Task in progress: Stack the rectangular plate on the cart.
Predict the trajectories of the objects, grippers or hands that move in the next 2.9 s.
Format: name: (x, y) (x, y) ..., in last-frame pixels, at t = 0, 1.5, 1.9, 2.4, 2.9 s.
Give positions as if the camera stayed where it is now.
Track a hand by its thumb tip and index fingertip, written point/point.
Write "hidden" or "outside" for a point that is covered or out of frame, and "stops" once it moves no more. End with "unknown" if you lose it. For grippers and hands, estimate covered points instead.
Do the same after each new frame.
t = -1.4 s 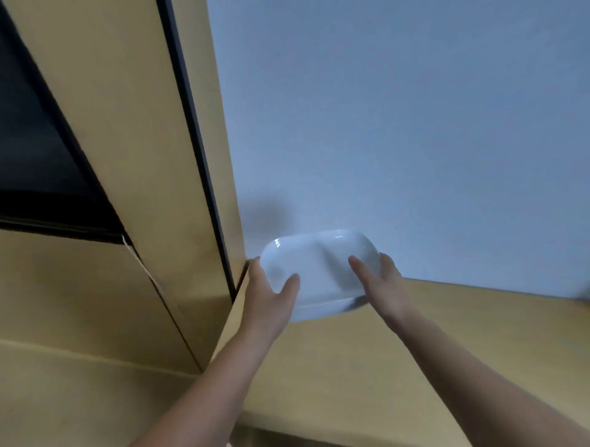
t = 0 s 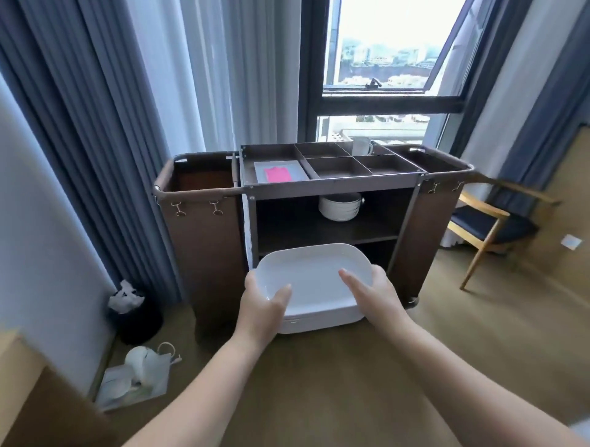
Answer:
stack of white rectangular plates: (313, 284) (306, 234) (303, 229) (300, 223) (293, 214)
left hand: (286, 286)/(272, 269) (292, 235)/(283, 231) (290, 227)/(279, 226) (297, 233)/(287, 223) (288, 217)/(275, 211)
right hand: (341, 269)/(355, 269) (317, 230)/(323, 229) (313, 224)/(319, 223) (307, 231)/(313, 219) (301, 218)/(310, 208)

